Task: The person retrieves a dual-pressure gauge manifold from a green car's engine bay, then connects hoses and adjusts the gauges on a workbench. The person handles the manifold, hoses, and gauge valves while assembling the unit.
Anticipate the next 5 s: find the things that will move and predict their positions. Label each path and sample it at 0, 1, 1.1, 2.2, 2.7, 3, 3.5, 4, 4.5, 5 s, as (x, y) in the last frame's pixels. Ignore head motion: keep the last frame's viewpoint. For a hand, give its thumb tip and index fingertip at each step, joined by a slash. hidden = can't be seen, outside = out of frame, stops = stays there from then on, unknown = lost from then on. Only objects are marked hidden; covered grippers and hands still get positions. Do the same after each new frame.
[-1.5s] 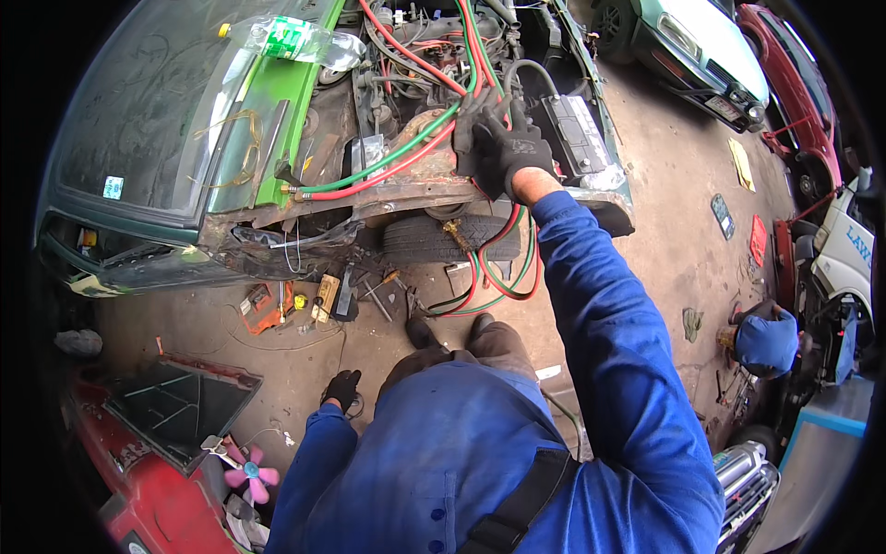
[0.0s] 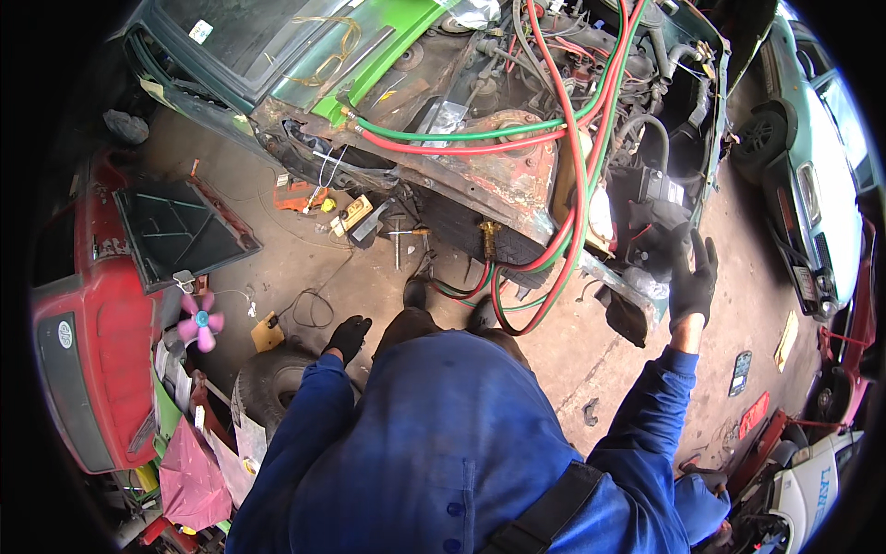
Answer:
red and green twin hose: (561, 132) (583, 113) (585, 109) (606, 188) (660, 223) (680, 212) (819, 182) (85, 267) (139, 391) (294, 355)
left hand: (368, 321)/(365, 323) (347, 273)/(347, 265) (360, 257)/(361, 241) (468, 142)/(474, 110) (579, 190)/(637, 150) (623, 187)/(648, 149) unknown
right hand: (678, 248)/(695, 233) (652, 170)/(654, 167) (703, 171)/(703, 167) (774, 459)/(772, 426) (739, 553)/(750, 518) outside/(738, 547) (749, 462)/(757, 453) (698, 354)/(703, 344) (656, 280)/(659, 267) (285, 378)/(282, 348)

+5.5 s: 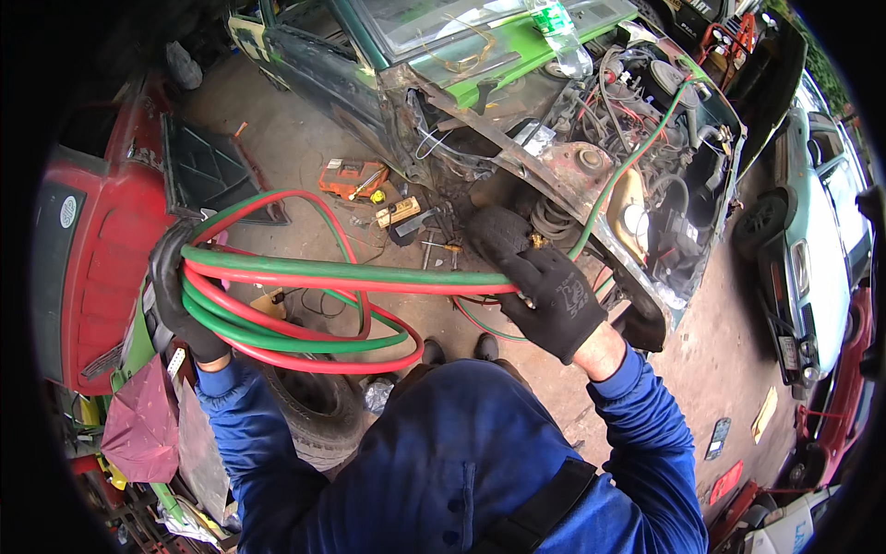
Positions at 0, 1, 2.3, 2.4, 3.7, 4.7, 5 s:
red and green twin hose: (298, 291) (179, 453) (257, 415) (252, 417) (181, 441) (196, 462) (210, 434)
right hand: (504, 298)/(493, 248) (723, 66)/(724, 49) (274, 371)/(255, 341) (271, 379)/(244, 344) (339, 279)/(333, 258) (299, 262)/(303, 243) (315, 267)/(320, 244)

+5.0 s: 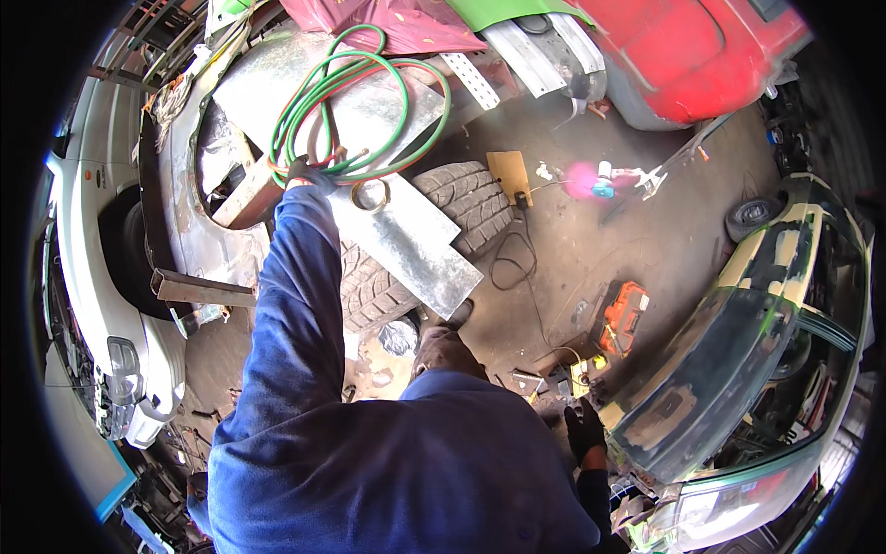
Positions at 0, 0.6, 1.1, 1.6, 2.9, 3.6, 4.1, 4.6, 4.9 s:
red and green twin hose: (353, 114) (356, 109) (391, 112) (391, 112) (391, 112) (391, 112) (391, 112) hidden hidden
left hand: (304, 153)/(326, 161) (291, 149)/(272, 160) (545, 255)/(555, 232) (516, 422)/(529, 414) (562, 374)/(559, 359) (546, 354)/(547, 335) (602, 327)/(601, 316) (665, 326)/(664, 316) (695, 304)/(693, 294)
right hand: (566, 410)/(584, 396) (544, 423)/(557, 414) (506, 449)/(510, 444) (407, 469)/(404, 465) (441, 479)/(433, 472) (466, 485)/(461, 484) (594, 446)/(598, 441) (705, 427)/(713, 427) (728, 416)/(736, 421)

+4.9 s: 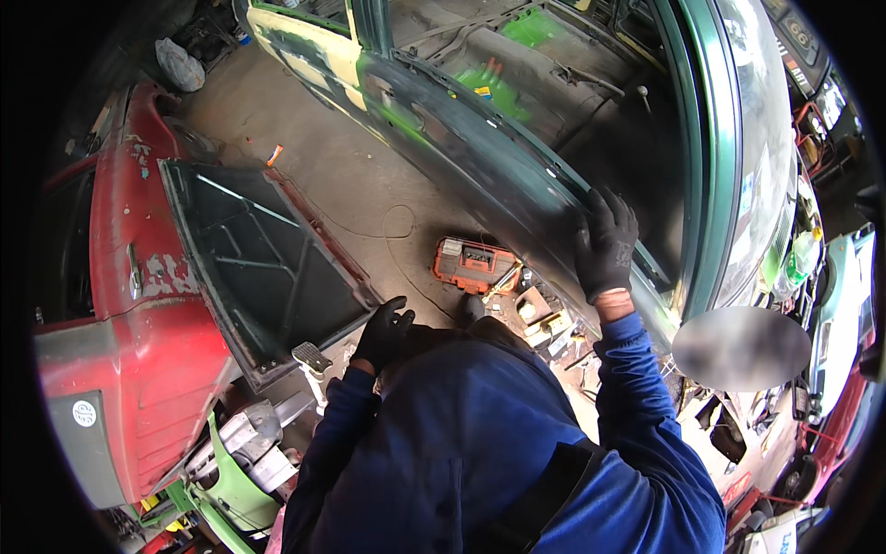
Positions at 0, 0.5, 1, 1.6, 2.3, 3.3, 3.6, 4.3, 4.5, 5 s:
dual-gauge regulator with large grey knob: hidden hidden (579, 196) (579, 196) (581, 186) (402, 81) (391, 87) (369, 89) (373, 91) (381, 93)
dual-gauge regulator with brass stem: hidden hidden hidden hidden hidden (600, 174) (600, 174) (600, 174) (601, 181) (604, 195)
welding torch with curved copper tip: hidden hidden hidden hidden (562, 135) (562, 135) (562, 135) (582, 162) (601, 171) (607, 190)
left hand: (412, 313)/(404, 297) (381, 144)/(379, 118) (435, 65)/(444, 36) (435, 77)/(436, 62) (438, 77)/(428, 39) (401, 68)/(379, 59) (390, 67)/(368, 63) (368, 63)/(351, 63) (369, 64)/(352, 61) (377, 66)/(362, 57)
right hand: (583, 223)/(594, 194) (589, 221)/(608, 200) (608, 194)/(613, 197) (592, 200)/(607, 178) (591, 187)/(605, 185) (482, 94)/(493, 69) (577, 188)/(581, 193) (573, 216)/(571, 223) (604, 238)/(609, 244) (607, 245)/(609, 251)

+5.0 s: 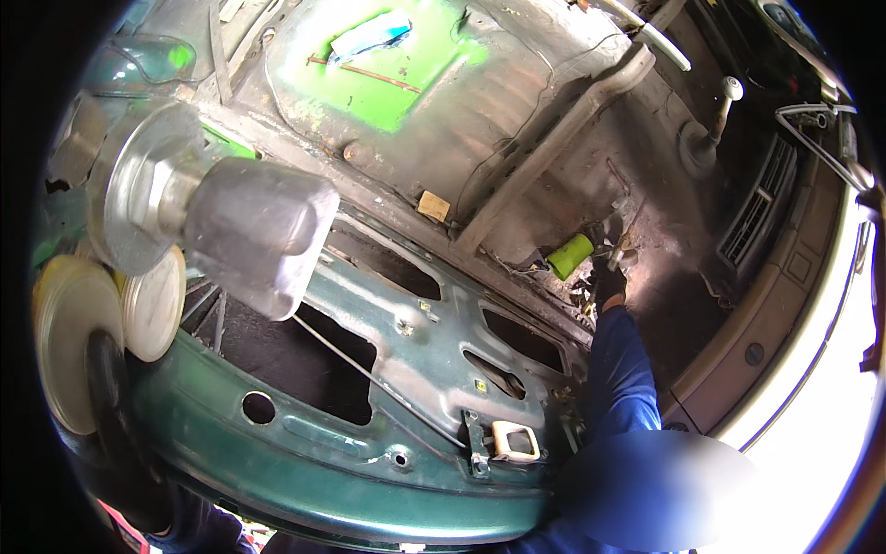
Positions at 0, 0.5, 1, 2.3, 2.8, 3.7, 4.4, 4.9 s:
dual-gauge regulator with large grey knob: (150, 249) (187, 221) (106, 341) hidden (445, 517) (557, 511) (501, 528) (453, 525)
dual-gauge regulator with brass stem: (613, 249) (603, 214) (558, 223) outside outside outside outside outside
welding torch with curved copper tip: (620, 242) (636, 169) (560, 143) hidden outside outside outside outside
left hand: (91, 339)/(66, 296) (106, 323)/(76, 250) (136, 342)/(117, 260) unknown
right hand: (597, 254)/(597, 257) (632, 207)/(639, 209) (645, 162)/(660, 156) outside (506, 553)/(510, 549) outside/(450, 552) outside (420, 553)/(412, 547)

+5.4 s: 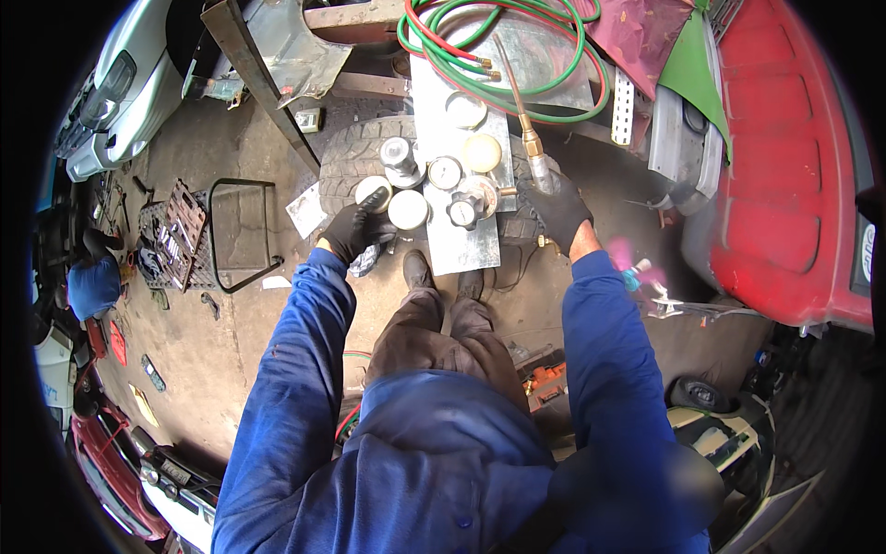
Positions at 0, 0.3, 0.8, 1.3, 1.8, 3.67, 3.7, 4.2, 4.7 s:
welding torch with curved copper tip: (530, 141) (518, 150) (511, 158) (546, 165) (624, 132) hidden hidden hidden hidden
left hand: (388, 209)/(391, 206) (393, 190)/(372, 192) (396, 192)/(372, 166) (390, 210)/(356, 179) (386, 240)/(344, 220) (639, 426)/(679, 430) (642, 436)/(680, 443) (475, 350)/(486, 344) (433, 424)/(430, 425)
right hand: (521, 187)/(528, 181) (511, 187)/(524, 177) (514, 195)/(527, 182) (540, 198)/(556, 187) (621, 171)/(629, 159) (527, 350)/(528, 338) (532, 356)/(533, 346) (673, 362)/(674, 355) (653, 289)/(650, 269)

